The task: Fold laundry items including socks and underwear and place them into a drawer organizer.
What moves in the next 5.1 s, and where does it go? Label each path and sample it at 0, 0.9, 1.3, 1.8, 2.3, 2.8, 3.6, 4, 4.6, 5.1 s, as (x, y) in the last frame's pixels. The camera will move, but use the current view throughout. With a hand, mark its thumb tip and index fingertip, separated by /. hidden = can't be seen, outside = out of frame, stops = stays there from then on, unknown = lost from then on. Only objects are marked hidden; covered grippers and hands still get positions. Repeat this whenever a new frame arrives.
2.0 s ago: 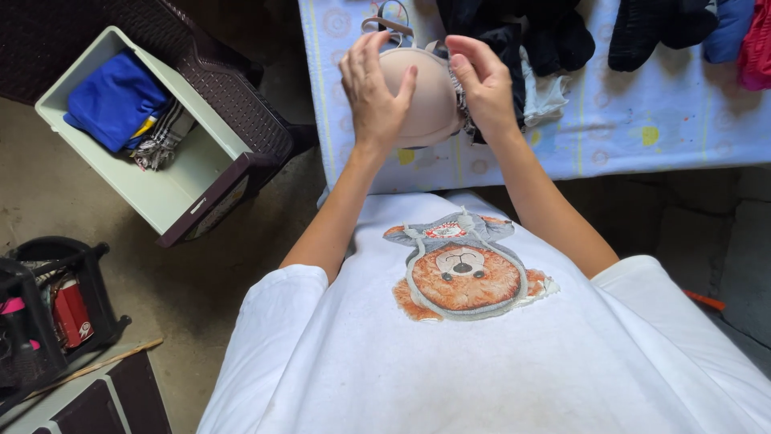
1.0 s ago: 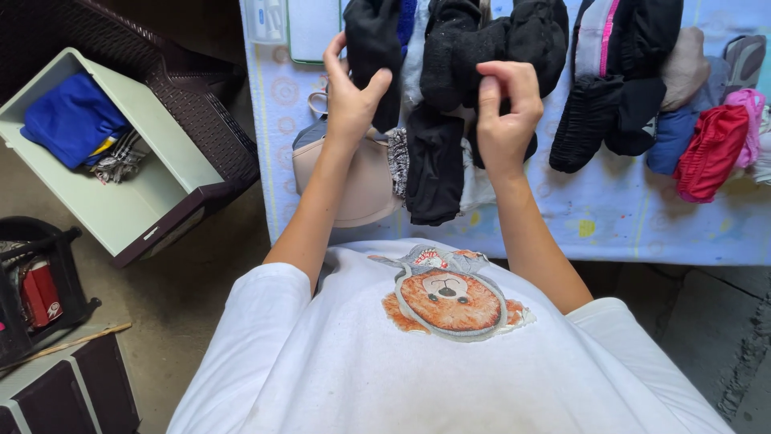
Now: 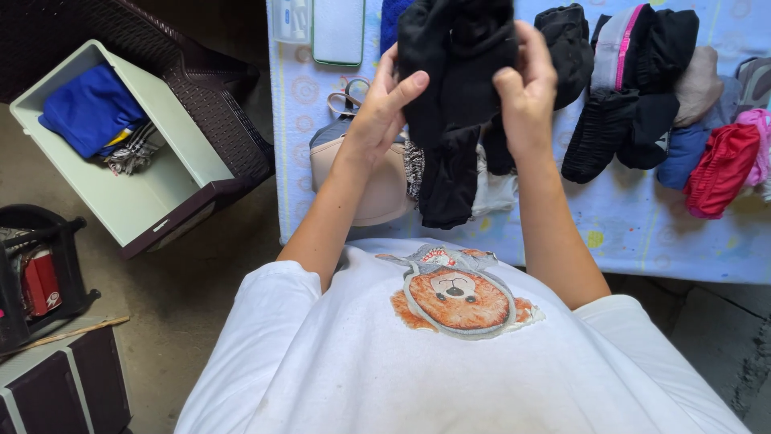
folded black socks: (424, 66) (321, 55) (297, 63) (204, 154) (145, 206) (139, 133) (152, 119) (177, 125) (186, 107) (199, 96)
rolled black socks: (478, 60) (363, 62) (340, 70) (230, 148) (153, 198) (134, 123) (106, 89) (104, 111) stops
light gray socks: (445, 42) (435, 31) (406, 42) (281, 112) (204, 154) (224, 123) (228, 111) (220, 110) (168, 105) (168, 105)
left hand: (420, 76)/(411, 39) (356, 76)/(322, 47) (331, 75)/(307, 55) (245, 153)/(210, 143) (175, 204)/(149, 206) (174, 134)/(123, 141) (175, 121)/(139, 130) (195, 127)/(178, 139) (216, 114)/(172, 103) (214, 121)/(181, 94)
right hand: (508, 70)/(518, 21) (418, 80)/(434, 27) (434, 73)/(442, 16) (293, 117)/(284, 82) (202, 158)/(206, 139) (221, 107)/(223, 108) (240, 109)/(233, 99) (223, 115)/(215, 97) (180, 101)/(179, 86) (201, 100)/(210, 93)

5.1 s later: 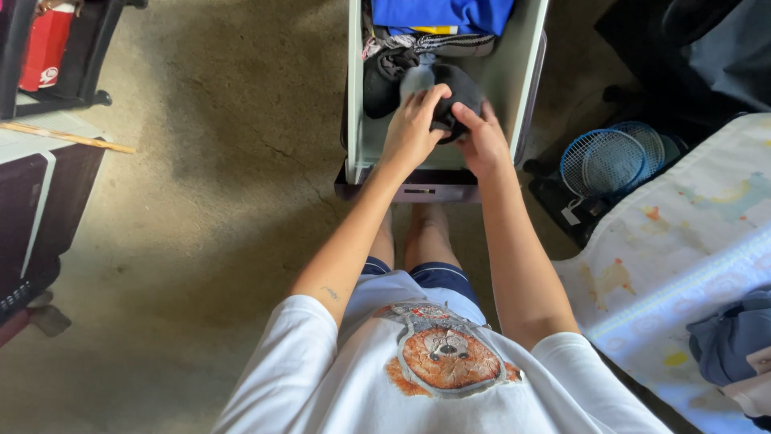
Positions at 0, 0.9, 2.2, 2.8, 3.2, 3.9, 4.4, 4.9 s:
stack of beige and blue-gray bras: (737, 362) (737, 362) (737, 362) (692, 348) (673, 339) (674, 334) (669, 328) (660, 330)
folded black socks: (455, 101) (455, 92) (447, 203) stops
light gray socks: (416, 82) (423, 95) (432, 224) stops
left hand: (446, 133)/(445, 92) (426, 129)/(417, 108) (661, 395)/(643, 342) (700, 322)/(680, 290) (725, 378)/(691, 319) (696, 358)/(676, 303) (704, 333)/(685, 300) (693, 366)/(620, 273)
right hand: (455, 108)/(457, 92) (458, 111)/(473, 83) outside/(701, 419) outside/(749, 424) (691, 388)/(684, 381) (698, 388)/(689, 365) (702, 389)/(682, 360) (708, 379)/(674, 349)

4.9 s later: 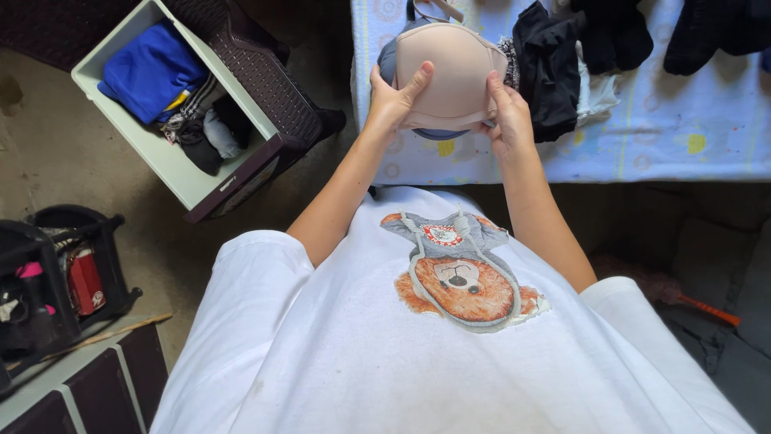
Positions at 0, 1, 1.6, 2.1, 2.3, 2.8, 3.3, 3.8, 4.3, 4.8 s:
stack of beige and blue-gray bras: (443, 77) (282, 142) (234, 73) outside (198, 8) outside (180, 3) outside (199, 1) (169, 2)
folded black socks: (235, 121) (235, 121) (235, 121) (235, 121) (235, 121) (235, 121) (235, 121) (235, 121) (284, 65) (286, 80)
left hand: (428, 68)/(376, 66) (247, 172)/(227, 124) (186, 94)/(196, 74) (145, 19)/(155, 15) (180, 18)/(145, 39) (168, 20)/outside (168, 19)/outside (170, 37)/(164, 36) (205, 35)/(217, 54) (178, 23)/(129, 38)
right hand: (497, 74)/(483, 83) (280, 62)/(249, 69) (220, 4)/(223, 19) outside outside outside outside (255, 11)/(242, 7) (294, 67)/(282, 49) outside

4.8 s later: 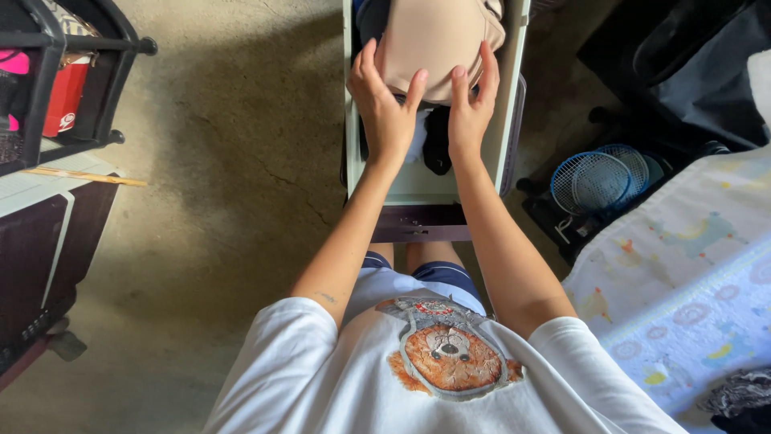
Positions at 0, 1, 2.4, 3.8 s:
stack of beige and blue-gray bras: (434, 46) (426, 54) (435, 93) (435, 93)
left hand: (423, 74)/(369, 45) (421, 60)/(375, 32) (398, 135)/(365, 109) (505, 325)/(512, 310)
right hand: (461, 69)/(486, 44) (436, 76)/(476, 45) (441, 153)/(442, 144) (540, 365)/(535, 341)

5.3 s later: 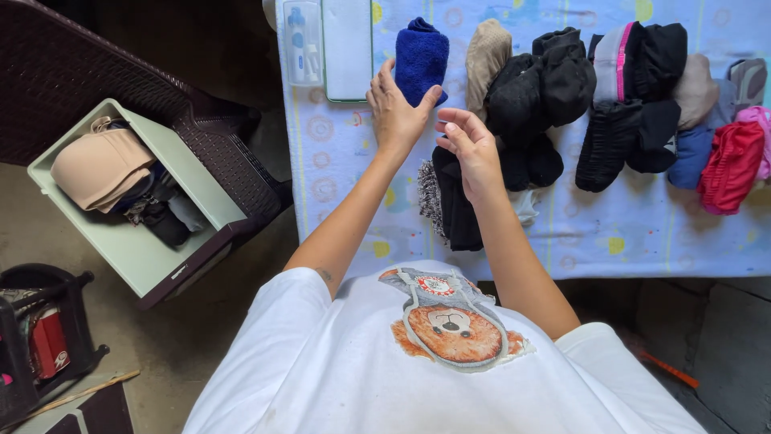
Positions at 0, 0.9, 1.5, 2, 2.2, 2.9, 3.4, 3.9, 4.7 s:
folded black socks: (215, 186) (215, 186) (215, 186) (215, 186) (229, 162) (231, 176) (231, 242) stops
fuzzy royal blue socks: (420, 63) (254, 174) (235, 179) (225, 169) (227, 166) (242, 154) (251, 152) (275, 221) (275, 221)
pale green plastic drawer with brown front: (139, 200) (139, 200) (139, 200) (139, 200) (139, 200) (139, 200) (139, 200) (139, 200) (198, 236)
left hand: (439, 89)/(389, 59) (274, 190)/(230, 177) (202, 207)/(197, 203) (245, 197)/(249, 192) (254, 193)/(254, 186) (246, 191)/(243, 180) (207, 206)/(175, 199) (176, 216)/(167, 207) (138, 244)/(138, 230)
right hand: (449, 125)/(442, 114) (260, 184)/(257, 143) (234, 186)/(235, 158) (228, 178)/(220, 164) (223, 185)/(216, 174) (243, 167)/(243, 147) (259, 170)/(244, 147) (219, 171)/(206, 162) (262, 223)/(262, 215)

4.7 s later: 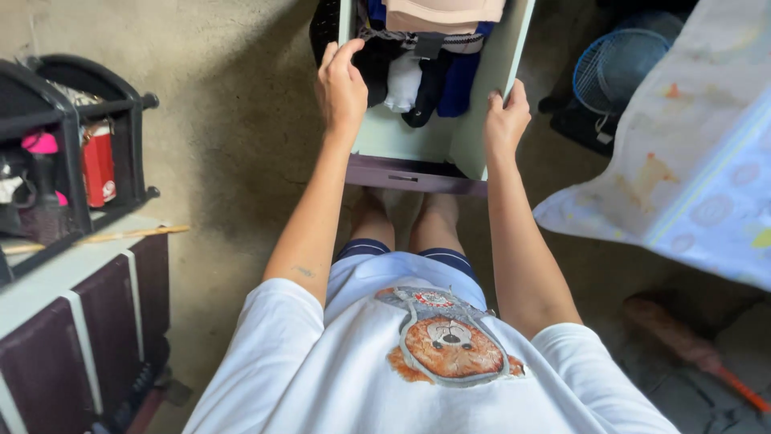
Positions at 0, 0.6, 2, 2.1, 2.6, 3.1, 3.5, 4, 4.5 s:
pale green plastic drawer with brown front: (426, 80) (424, 99) (463, 48) stops
left hand: (349, 61)/(358, 41) (351, 83)/(361, 67) (405, 118)/(408, 102) (423, 129)/(427, 117) (642, 141)/(643, 135) outside outside outside outside
right hand: (496, 91)/(500, 81) (497, 103)/(506, 87) (500, 136)/(504, 120) (500, 144)/(502, 128) (676, 194)/(665, 179) outside outside outside outside

